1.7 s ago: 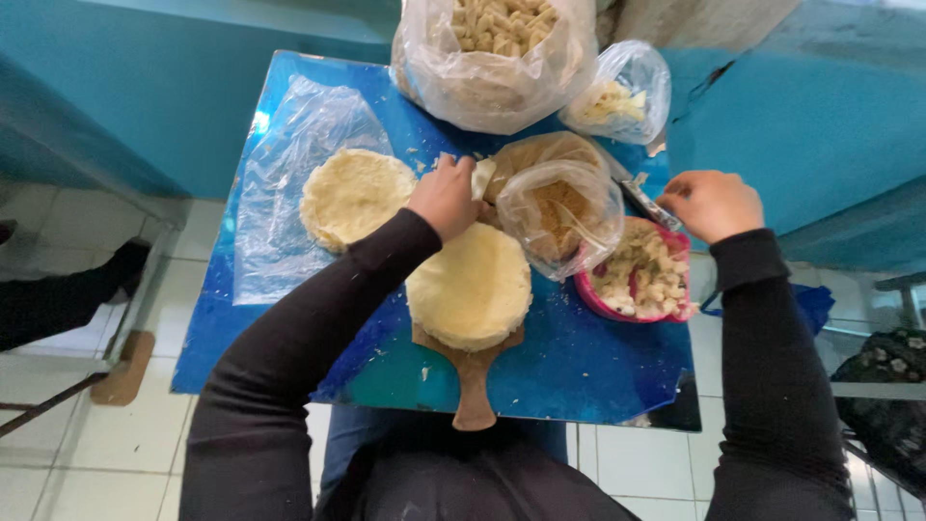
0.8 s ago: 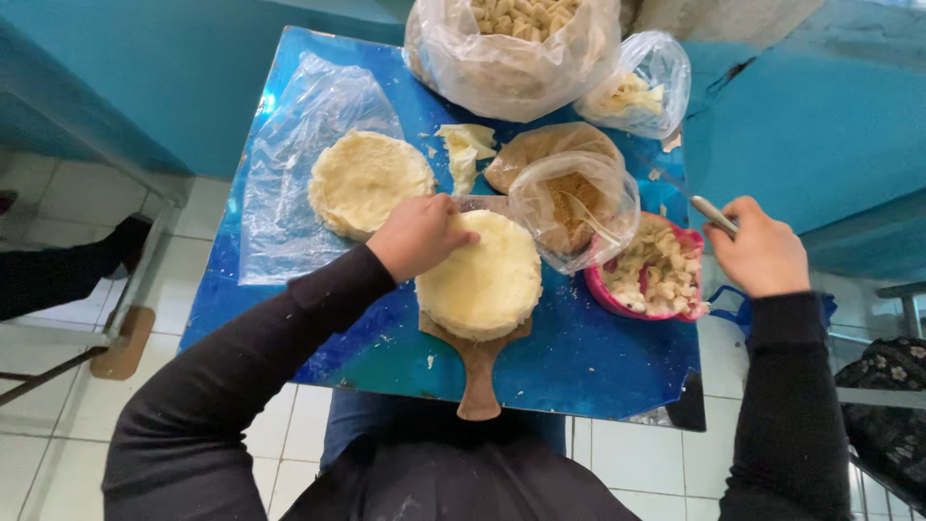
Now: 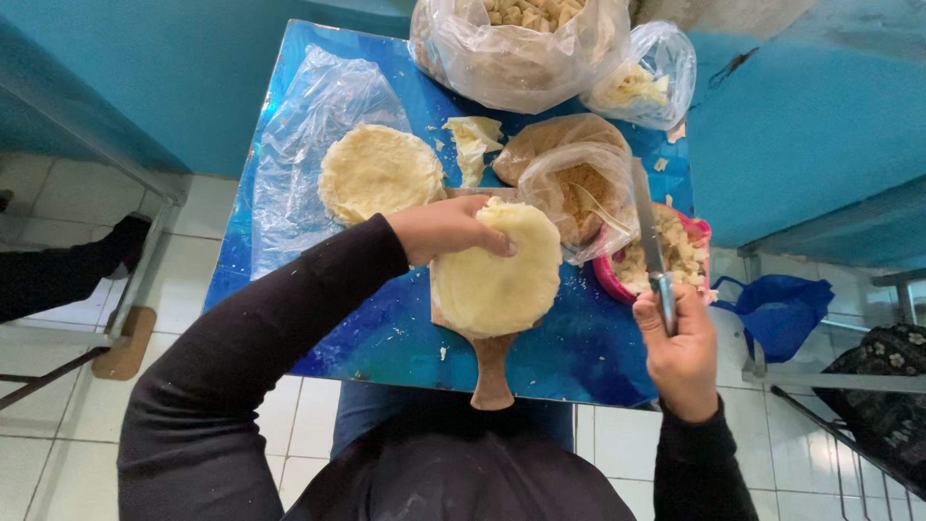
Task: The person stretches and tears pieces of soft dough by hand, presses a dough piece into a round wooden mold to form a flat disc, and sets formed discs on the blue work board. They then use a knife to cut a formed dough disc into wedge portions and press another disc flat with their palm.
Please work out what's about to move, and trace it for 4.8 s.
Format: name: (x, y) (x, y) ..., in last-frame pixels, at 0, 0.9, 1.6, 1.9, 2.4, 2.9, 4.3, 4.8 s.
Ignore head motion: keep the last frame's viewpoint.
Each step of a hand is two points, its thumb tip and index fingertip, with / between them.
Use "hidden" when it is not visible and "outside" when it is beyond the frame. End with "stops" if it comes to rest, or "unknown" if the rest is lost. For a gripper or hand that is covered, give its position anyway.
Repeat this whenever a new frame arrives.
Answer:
kitchen knife: (653, 253) (601, 262) (575, 266) (570, 270) (523, 288) (511, 295) (506, 309) (525, 317)
left hand: (513, 253)/(528, 225) (465, 255)/(450, 242) (530, 359)/(541, 286) (438, 295)/(460, 258) (422, 283)/(424, 278) (395, 282)/(397, 286) (404, 244)/(399, 244) (484, 150)/(482, 149)
right hand: (639, 303)/(646, 307) (605, 320)/(595, 321) (579, 322)/(571, 313) (574, 325)/(566, 316) (538, 340)/(535, 329) (530, 339)/(530, 343) (528, 330)/(527, 311) (526, 344)/(535, 314)

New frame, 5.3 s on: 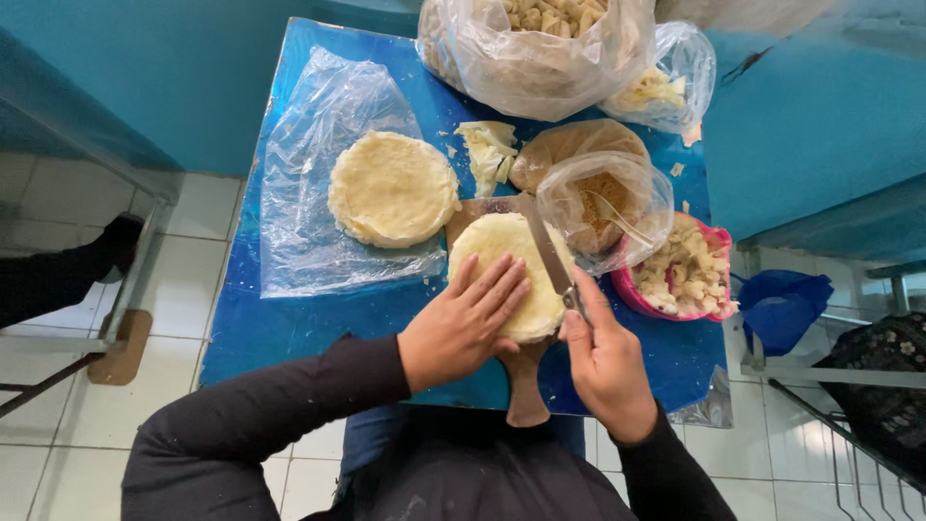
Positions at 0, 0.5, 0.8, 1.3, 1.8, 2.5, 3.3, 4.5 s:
kitchen knife: (554, 260) (528, 274) (532, 280) (523, 280) (520, 271) (527, 291) stops
left hand: (518, 343)/(525, 283) (485, 280)/(534, 245) (477, 289)/(528, 261) (477, 294)/(524, 269) (474, 284)/(517, 257) (479, 278)/(521, 254) (478, 264)/(518, 240) (491, 241)/(526, 228)
right hand: (571, 316)/(578, 268) (545, 323)/(539, 272) (546, 333)/(541, 278) (540, 334)/(533, 280) (533, 315)/(527, 259) (553, 354)/(544, 297) (562, 356)/(550, 301) (551, 354)/(546, 304)

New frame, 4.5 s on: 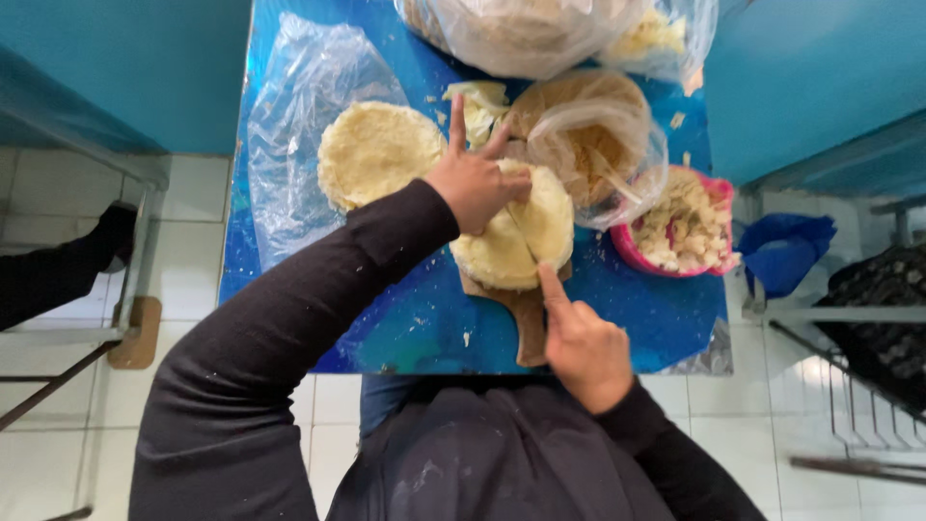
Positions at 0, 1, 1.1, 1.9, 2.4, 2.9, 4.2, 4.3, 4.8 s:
kitchen knife: (532, 252) (543, 276) (543, 278) (516, 298) (507, 238) (488, 223) (567, 276) (614, 254) (566, 238)
stack of pale dough sheets: (512, 229) (512, 229) (512, 229) (470, 232) (476, 231) (474, 228) (447, 250) (453, 258) (533, 313)
left hand: (488, 203)/(523, 188) (475, 209)/(506, 184) (458, 221)/(483, 196) (450, 234)/(452, 239) (442, 226)/(443, 243) (438, 238)/(434, 253) (421, 244)/(413, 245) (419, 248)/(415, 243) (532, 288)/(528, 277)
right hand: (553, 312)/(546, 264) (565, 338)/(560, 295) (562, 338)/(559, 295) (541, 352)/(535, 307) (532, 308)/(534, 250) (504, 271)/(504, 212) (584, 327)/(619, 272) (586, 316)/(584, 294) (572, 318)/(545, 293)

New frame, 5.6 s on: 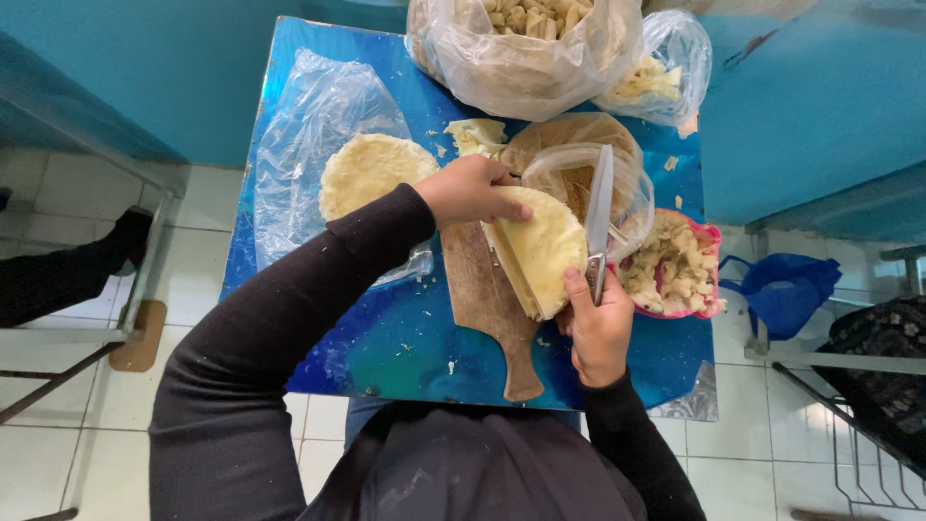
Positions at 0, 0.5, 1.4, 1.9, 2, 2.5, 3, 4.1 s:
kitchen knife: (599, 221) (597, 226) (584, 231) (593, 243) (596, 247) (626, 217) (494, 192) (635, 132)
stack of pale dough sheets: (540, 249) (539, 253) (531, 259) (544, 266) (548, 267) (534, 206) (330, 213) (513, 200)
half-round stack of dough sheets: (512, 272) (512, 272) (528, 273) (536, 281) (539, 282) hidden hidden hidden
small folded dough sheet: hidden hidden hidden hidden hidden hidden (483, 231) (388, 192)
left hand: (529, 216)/(514, 201) (524, 229)/(511, 204) (523, 243)/(493, 213) (542, 249)/(518, 215) (547, 249)/(522, 218) (515, 195)/(507, 172) (290, 211)/(297, 178) (485, 205)/(492, 192)
right hand: (573, 270)/(570, 277) (573, 274)/(572, 283) (560, 279)/(557, 280) (571, 288)/(565, 289) (574, 290)/(568, 289) (585, 273)/(591, 265) (509, 229)/(512, 205) (605, 199)/(603, 185)

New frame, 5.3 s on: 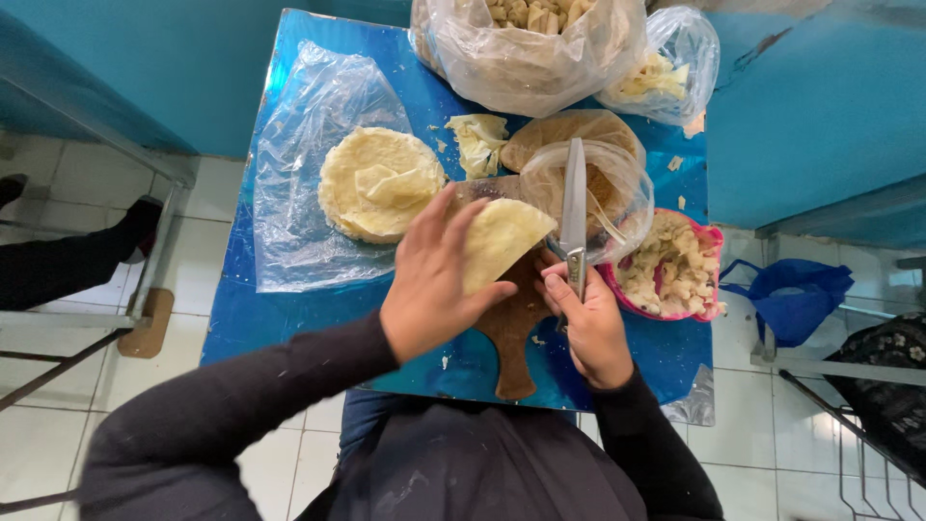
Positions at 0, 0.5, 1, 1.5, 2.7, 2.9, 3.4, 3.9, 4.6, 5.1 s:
kitchen knife: (574, 217) (621, 221) (548, 282) (523, 269) (522, 272) (512, 268) (523, 287) (534, 301) (522, 295) (530, 302)
left hand: (502, 287)/(471, 203) (520, 294)/(536, 215) (474, 296)/(478, 199) (476, 285)/(469, 168) (464, 292)/(520, 257) (465, 293)/(518, 258) (463, 302)/(527, 267) (464, 301)/(530, 265) (460, 309)/(530, 267) (461, 299)/(530, 257)
right hand: (553, 277)/(550, 272) (584, 283)/(578, 275) (573, 332)/(577, 318) (550, 313)/(555, 293) (531, 298)/(553, 295) (515, 282)/(533, 273) (527, 310)/(549, 308) (546, 333)/(567, 330) (529, 322)/(542, 307) (540, 330)/(555, 321)

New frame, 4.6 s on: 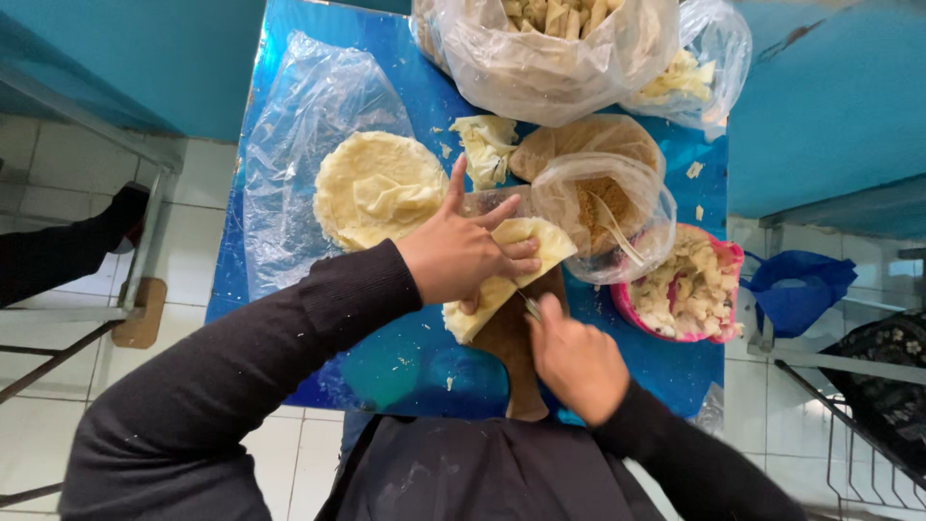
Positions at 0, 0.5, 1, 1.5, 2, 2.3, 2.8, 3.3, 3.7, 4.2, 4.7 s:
kitchen knife: (527, 301) (535, 308) (623, 351) (674, 127) (692, 180) stops
round stack of dough sheets: (379, 190) (379, 190) (379, 190) (379, 190) (379, 190) (395, 181) (387, 182) (422, 199) (442, 170) (490, 139) (496, 150)
empty clear plastic bag: (315, 159) (315, 159) (315, 159) (315, 159) (315, 159) (315, 159) (315, 159) (315, 159) (342, 143) (316, 165) (336, 198)
left hand: (462, 312)/(535, 269) (463, 302)/(535, 258) (495, 256)/(532, 243) (479, 323)/(533, 281) (360, 212)/(363, 195) (391, 146)/(369, 143) (401, 164)/(366, 145) (398, 214)/(403, 176) (397, 238)/(371, 156) (377, 272)/(319, 225) (446, 290)/(420, 240)
right hand: (533, 324)/(547, 309) (544, 333)/(560, 323) (665, 395)/(664, 376) (689, 156)/(699, 139) (699, 127)/(707, 113) (540, 218)/(525, 191) (432, 192)/(422, 175) (433, 192)/(406, 105) (478, 188)/(458, 146) (500, 154)/(494, 133) (526, 152)/(549, 121)

